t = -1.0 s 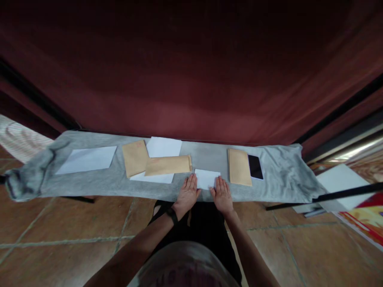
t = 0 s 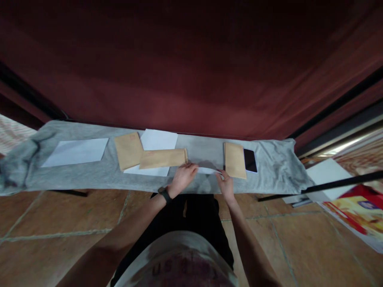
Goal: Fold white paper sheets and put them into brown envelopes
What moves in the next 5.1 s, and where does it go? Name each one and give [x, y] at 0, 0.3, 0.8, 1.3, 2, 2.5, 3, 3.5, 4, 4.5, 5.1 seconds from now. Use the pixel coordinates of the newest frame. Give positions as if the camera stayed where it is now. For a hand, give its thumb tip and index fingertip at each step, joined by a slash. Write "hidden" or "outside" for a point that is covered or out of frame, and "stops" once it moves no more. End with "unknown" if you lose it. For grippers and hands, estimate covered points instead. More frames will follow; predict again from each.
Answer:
left hand: [196, 170]/[197, 170] [195, 173]/[194, 162] [193, 172]/[197, 162] [200, 179]/[202, 169] [198, 179]/[196, 168] [196, 180]/[197, 169] [200, 188]/[203, 176] [200, 191]/[199, 181] [201, 191]/[202, 176] [201, 192]/[202, 176] [200, 186]/[201, 175]
right hand: [217, 173]/[215, 173] [218, 166]/[217, 171] [215, 168]/[217, 163] [202, 175]/[205, 167] [210, 176]/[214, 167] [201, 177]/[202, 168] [206, 176]/[208, 167] [197, 174]/[196, 167] [206, 174]/[207, 164] [209, 177]/[212, 167] [209, 184]/[209, 174]

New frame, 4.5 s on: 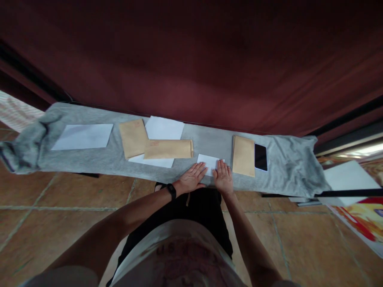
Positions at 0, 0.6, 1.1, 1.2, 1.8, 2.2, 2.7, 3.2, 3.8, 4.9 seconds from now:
brown envelope: [169, 149] [169, 149] [169, 149] [169, 149] [169, 149] [169, 149] [169, 149] [168, 148] [168, 147] [177, 156]
left hand: [205, 186]/[207, 170] [205, 180]/[206, 169] [204, 181]/[203, 168] [204, 179]/[203, 167] [206, 170]/[204, 158] [204, 170]/[204, 158] [200, 173]/[199, 162] [184, 161]/[183, 139] [182, 160]/[185, 138] [191, 169]/[199, 150]
right hand: [215, 171]/[219, 161] [214, 179]/[215, 169] [212, 176]/[216, 166] [213, 176]/[217, 166] [215, 175]/[218, 166] [207, 166]/[209, 158] [211, 168]/[217, 159] [211, 168]/[216, 159] [211, 168]/[216, 159] [196, 155]/[194, 157]

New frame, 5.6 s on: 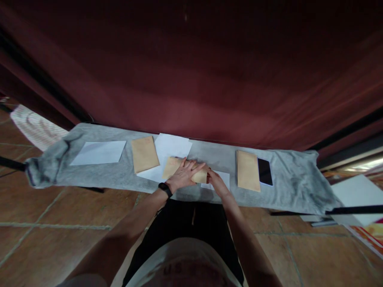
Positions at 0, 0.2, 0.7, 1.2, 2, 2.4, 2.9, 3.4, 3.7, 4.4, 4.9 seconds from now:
folded white paper sheet: [215, 181] [215, 180] [216, 179] [215, 179] [214, 177] [211, 176] [212, 172] hidden hidden hidden hidden
brown envelope: [186, 171] [184, 170] [182, 173] [182, 175] [182, 175] [185, 174] [195, 174] [196, 174] [197, 174] [199, 174] [206, 167]
left hand: [196, 184]/[204, 164] [193, 182]/[199, 160] [191, 184]/[195, 161] [191, 185]/[196, 163] [191, 186]/[195, 163] [193, 186]/[198, 163] [200, 188]/[206, 164] [202, 187]/[209, 165] [202, 187]/[209, 165] [203, 187]/[211, 166] [197, 180]/[192, 177]
right hand: [208, 170]/[202, 173] [216, 177]/[217, 174] [225, 184]/[231, 180] [226, 185]/[227, 183] [225, 181]/[223, 181] [220, 180]/[218, 182] [212, 178]/[209, 182] [211, 180]/[208, 183] [211, 180]/[209, 182] [212, 180]/[213, 181] [216, 178]/[216, 180]

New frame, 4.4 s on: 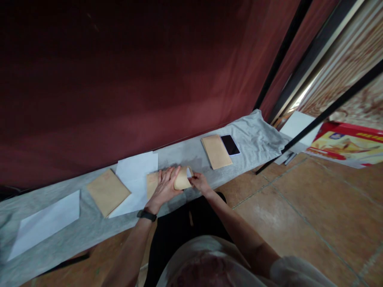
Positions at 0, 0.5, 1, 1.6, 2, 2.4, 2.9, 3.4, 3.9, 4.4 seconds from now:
brown envelope: [169, 182] [173, 171] [171, 171] [171, 171] [171, 170] [176, 164] [181, 162] stops
left hand: [182, 190]/[179, 167] [170, 188]/[167, 187] [186, 183]/[182, 186] [186, 183]/[183, 185] [186, 183]/[183, 184] [184, 179]/[182, 178] [175, 175]/[175, 168] [182, 181]/[184, 173] [177, 182]/[183, 176] [177, 181]/[183, 176]
right hand: [188, 179]/[189, 179] [189, 175]/[191, 177] [189, 178]/[190, 178] [189, 176]/[191, 179] [189, 176]/[191, 179] [191, 175]/[192, 177] [196, 173]/[195, 167] [194, 178]/[191, 171] stops

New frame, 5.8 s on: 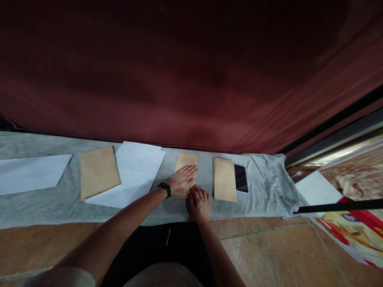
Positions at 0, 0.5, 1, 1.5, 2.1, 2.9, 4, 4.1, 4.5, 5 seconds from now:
left hand: [194, 180]/[197, 171] [190, 201]/[195, 187] [186, 216]/[190, 197] [186, 216]/[190, 197] [186, 216]/[189, 197] [185, 214]/[188, 199] [182, 206]/[187, 198] [182, 204]/[187, 198] [178, 197]/[182, 194] [178, 194]/[181, 194]
right hand: [192, 196]/[190, 189] [194, 198]/[191, 192] [190, 194]/[186, 187] [187, 171]/[188, 163] [184, 178]/[184, 168] [184, 184]/[182, 175] [184, 192]/[183, 181] [185, 196]/[184, 186] [190, 199]/[186, 193] [180, 204]/[179, 194]

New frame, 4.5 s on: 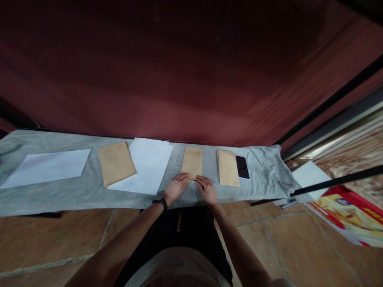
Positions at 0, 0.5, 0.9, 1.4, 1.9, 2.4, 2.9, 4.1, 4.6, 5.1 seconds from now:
brown envelope: [192, 163] [192, 165] [192, 165] [192, 164] [193, 162] [191, 164] [191, 165] [192, 164] [200, 156] [194, 168]
left hand: [187, 182]/[191, 180] [187, 180]/[190, 180] [188, 182]/[192, 179] [204, 166]/[204, 159] [204, 161]/[204, 154] [200, 171]/[201, 165] [192, 190]/[191, 178] [185, 179]/[187, 173] [196, 176]/[193, 170] [190, 178]/[188, 181]
right hand: [198, 183]/[194, 179] [190, 188]/[188, 180] [193, 190]/[192, 181] [193, 189]/[191, 181] [194, 189]/[191, 179] [193, 190]/[191, 182] [193, 191]/[192, 181] [192, 188]/[194, 178] [201, 175]/[196, 176] [197, 183]/[192, 187]

